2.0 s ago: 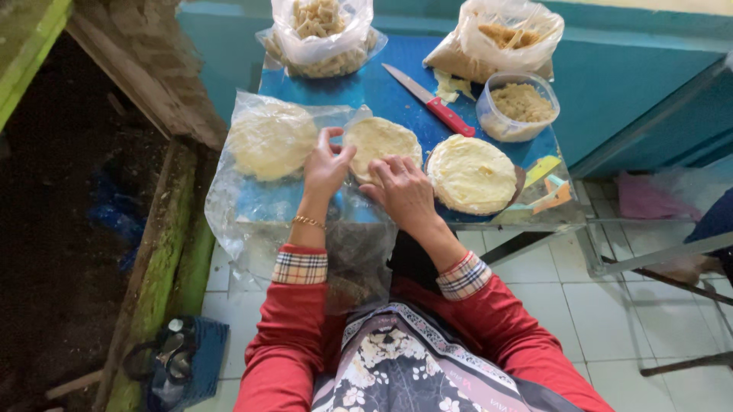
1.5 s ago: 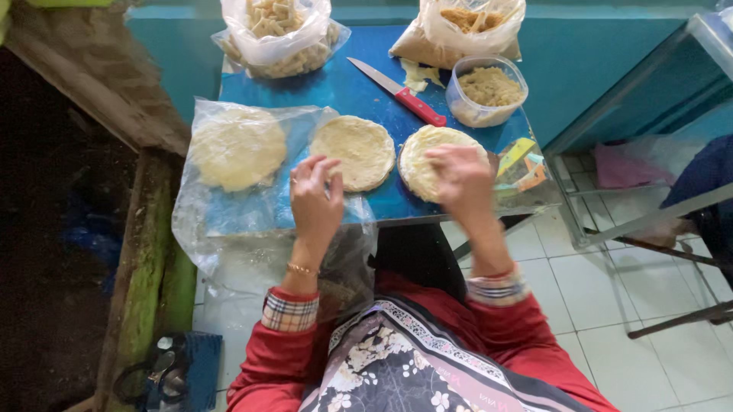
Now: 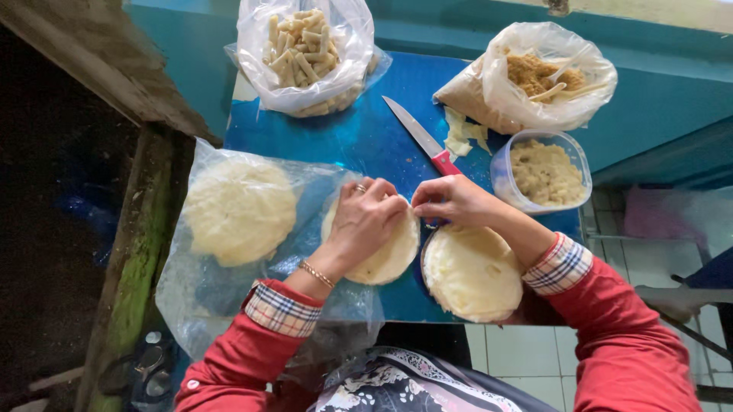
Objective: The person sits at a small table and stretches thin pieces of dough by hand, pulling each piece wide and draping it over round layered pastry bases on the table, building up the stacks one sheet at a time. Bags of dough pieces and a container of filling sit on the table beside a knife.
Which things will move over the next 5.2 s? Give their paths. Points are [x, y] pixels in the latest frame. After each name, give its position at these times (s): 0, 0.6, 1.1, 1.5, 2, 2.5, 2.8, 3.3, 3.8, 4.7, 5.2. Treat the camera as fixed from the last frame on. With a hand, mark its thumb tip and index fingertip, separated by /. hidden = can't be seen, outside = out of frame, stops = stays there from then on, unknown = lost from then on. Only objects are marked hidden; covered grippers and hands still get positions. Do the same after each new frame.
stack of round pastry wrappers: [373, 237] [373, 237] [373, 237] [367, 227] [397, 200] [398, 220] [393, 231] [406, 222] [406, 223] [367, 230] [357, 245]
left hand: [398, 215]/[399, 212] [347, 191]/[346, 188] [359, 183]/[358, 186] [359, 175]/[364, 182] [387, 186]/[390, 175] [388, 204]/[396, 211] [389, 239]/[376, 245] [403, 242]/[409, 234] [409, 243]/[412, 236] [346, 221]/[346, 207] [343, 232]/[330, 199]
right hand: [417, 213]/[414, 211] [407, 206]/[400, 198] [385, 202]/[380, 185] [389, 182]/[391, 179] [405, 226]/[413, 202] [421, 254]/[417, 238] [410, 258]/[414, 232] [415, 245]/[423, 208] [415, 221]/[420, 203] [400, 178]/[385, 174] [379, 210]/[381, 207]

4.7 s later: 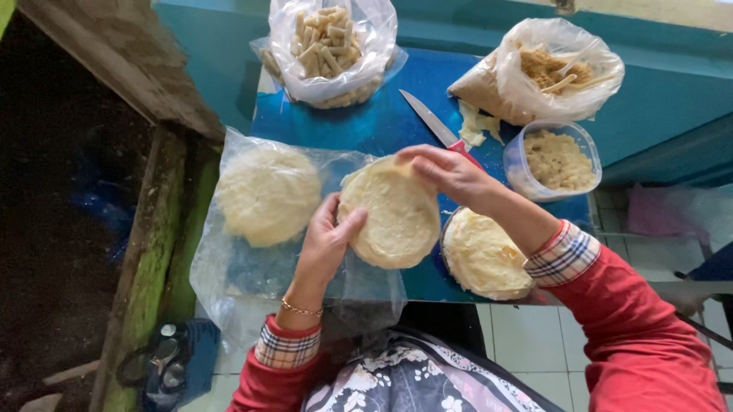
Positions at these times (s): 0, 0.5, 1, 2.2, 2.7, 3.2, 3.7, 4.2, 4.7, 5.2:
thin round pastry sheet: hidden hidden hidden [450, 313] [493, 254] [482, 250] [484, 245] [481, 245] [506, 256] [504, 282]
left hand: [364, 209]/[363, 196] [362, 219]/[350, 187] [377, 221]/[386, 211] [413, 292]/[415, 283] [466, 225]/[463, 221] [451, 216]/[448, 212] [449, 210]/[447, 208] [439, 196]/[440, 200] [486, 257]/[502, 252] [473, 246]/[479, 243]
right hand: [417, 167]/[400, 164] [395, 199]/[397, 195] [398, 222]/[391, 202] [499, 304]/[487, 290] [527, 233]/[523, 229] [509, 215]/[513, 211] [459, 275]/[458, 242] [452, 280]/[450, 245] [514, 246]/[517, 231] [528, 254]/[530, 249]

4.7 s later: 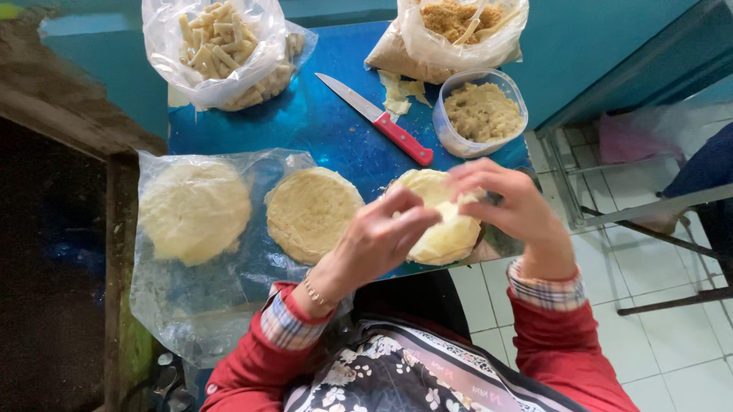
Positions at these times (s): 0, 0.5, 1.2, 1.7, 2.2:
thin round pastry sheet: [442, 222] [451, 247] [434, 219] [441, 216] [441, 216]
left hand: [426, 227]/[437, 218] [416, 218]/[420, 214] [395, 218]/[403, 202] [303, 247]/[298, 237] [288, 239]/[287, 232]
right hand: [459, 208]/[458, 193] [478, 213]/[479, 208] [465, 182]/[468, 170] [345, 243]/[341, 235] [300, 230]/[306, 221]

